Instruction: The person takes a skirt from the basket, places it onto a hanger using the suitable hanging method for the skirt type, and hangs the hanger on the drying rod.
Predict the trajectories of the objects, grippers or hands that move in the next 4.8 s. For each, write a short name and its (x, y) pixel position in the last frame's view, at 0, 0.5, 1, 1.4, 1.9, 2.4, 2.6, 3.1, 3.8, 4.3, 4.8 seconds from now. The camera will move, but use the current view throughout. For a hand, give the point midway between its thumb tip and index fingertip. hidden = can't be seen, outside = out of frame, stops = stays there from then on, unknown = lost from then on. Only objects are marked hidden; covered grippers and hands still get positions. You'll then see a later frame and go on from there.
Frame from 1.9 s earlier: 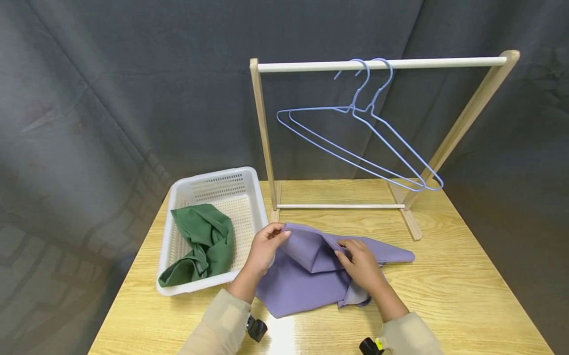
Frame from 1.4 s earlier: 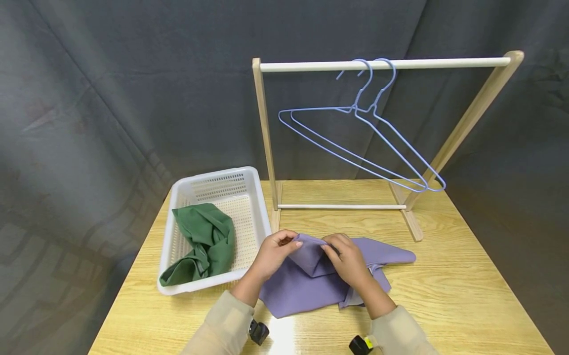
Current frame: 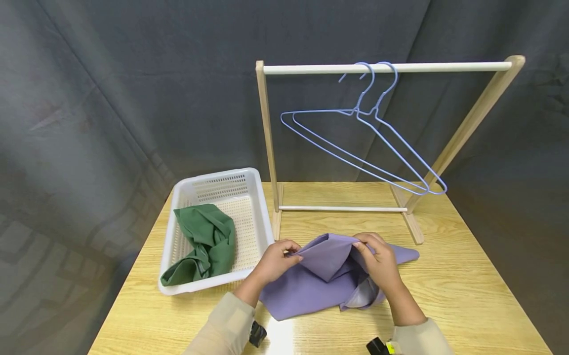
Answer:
purple skirt: (329, 273) (335, 274) (340, 275) (343, 274) (348, 271) (356, 267) (357, 264) (353, 260) (351, 260) (350, 252) (350, 246)
left hand: (306, 259) (307, 263) (310, 268) (307, 272) (303, 277) (307, 263) (308, 257) (301, 242) (278, 259) (277, 234) (281, 218)
right hand: (357, 246) (370, 241) (385, 238) (401, 235) (413, 235) (424, 231) (425, 233) (425, 234) (427, 231) stops

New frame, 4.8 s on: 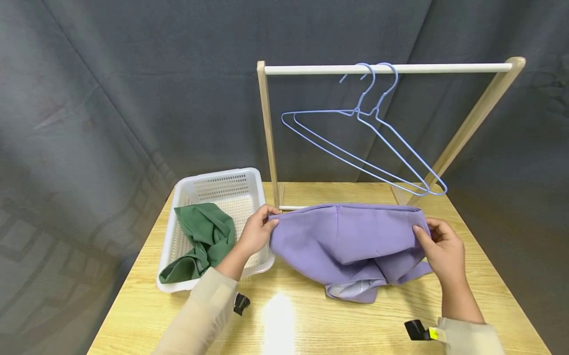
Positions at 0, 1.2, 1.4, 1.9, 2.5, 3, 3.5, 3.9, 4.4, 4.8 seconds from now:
purple skirt: (349, 247) (347, 234) (345, 230) (348, 222) (349, 217) (350, 211) (351, 210) (348, 220) (342, 228) (338, 233)
left hand: (280, 218) (271, 195) (269, 189) (267, 171) (266, 154) (263, 141) (260, 150) (267, 163) (269, 174) (270, 178)
right hand: (428, 229) (433, 206) (432, 202) (440, 188) (449, 172) (460, 160) (469, 166) (449, 180) (430, 198) (424, 214)

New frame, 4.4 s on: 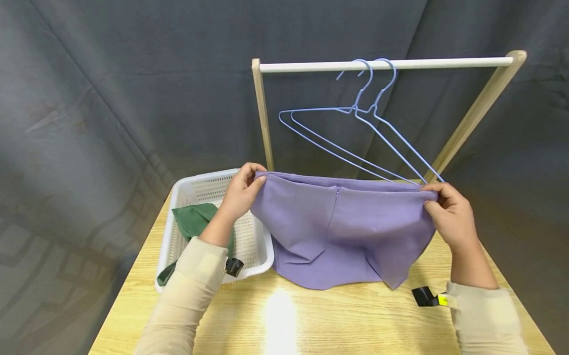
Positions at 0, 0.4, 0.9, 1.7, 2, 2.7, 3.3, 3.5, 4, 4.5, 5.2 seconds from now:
purple skirt: (341, 229) (338, 234) (335, 237) (328, 244) (327, 246) stops
left hand: (266, 175) (268, 179) (272, 182) (279, 189) (280, 191) (275, 189) (279, 191) stops
right hand: (430, 196) (424, 212) (407, 226) (392, 244) (385, 241) (364, 239) (363, 236) (359, 235) (352, 241) (341, 243) (352, 236)

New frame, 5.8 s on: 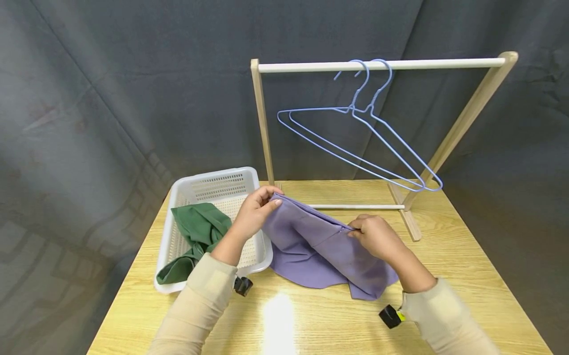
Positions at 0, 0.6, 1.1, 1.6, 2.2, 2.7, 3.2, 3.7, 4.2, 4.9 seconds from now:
left hand: (284, 198) (281, 198) (283, 199) (284, 203) (286, 205) (286, 207) (285, 209) (284, 208) (285, 211) (289, 217)

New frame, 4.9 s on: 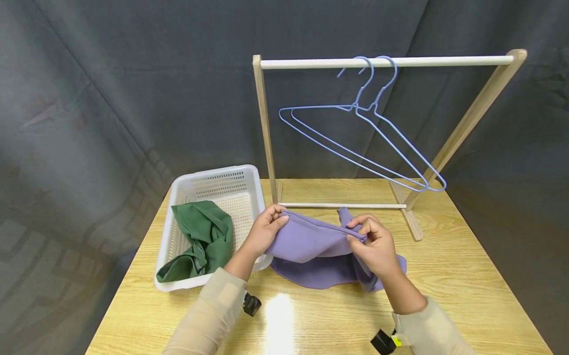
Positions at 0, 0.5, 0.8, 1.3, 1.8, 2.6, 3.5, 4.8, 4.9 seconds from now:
purple skirt: (329, 248) (329, 252) (328, 253) (327, 255) (326, 256) stops
left hand: (290, 216) (297, 226) (302, 232) (305, 232) (307, 233) (307, 232) (301, 230) (302, 240) (300, 240)

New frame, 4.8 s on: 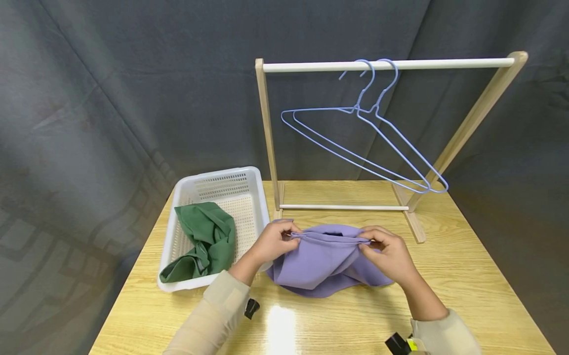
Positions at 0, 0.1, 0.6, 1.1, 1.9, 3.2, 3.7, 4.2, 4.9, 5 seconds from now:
purple skirt: (325, 260) (325, 260) (326, 259) (327, 260) (327, 252) (318, 236) (319, 233) stops
left hand: (304, 241) (302, 241) (305, 242) (311, 244) (309, 225) (305, 193) (301, 182) (301, 175) (310, 167) (308, 166)
right hand: (365, 246) (365, 246) (365, 248) (363, 247) (368, 228) (380, 205) (382, 193) (383, 175) (379, 179) (376, 179)

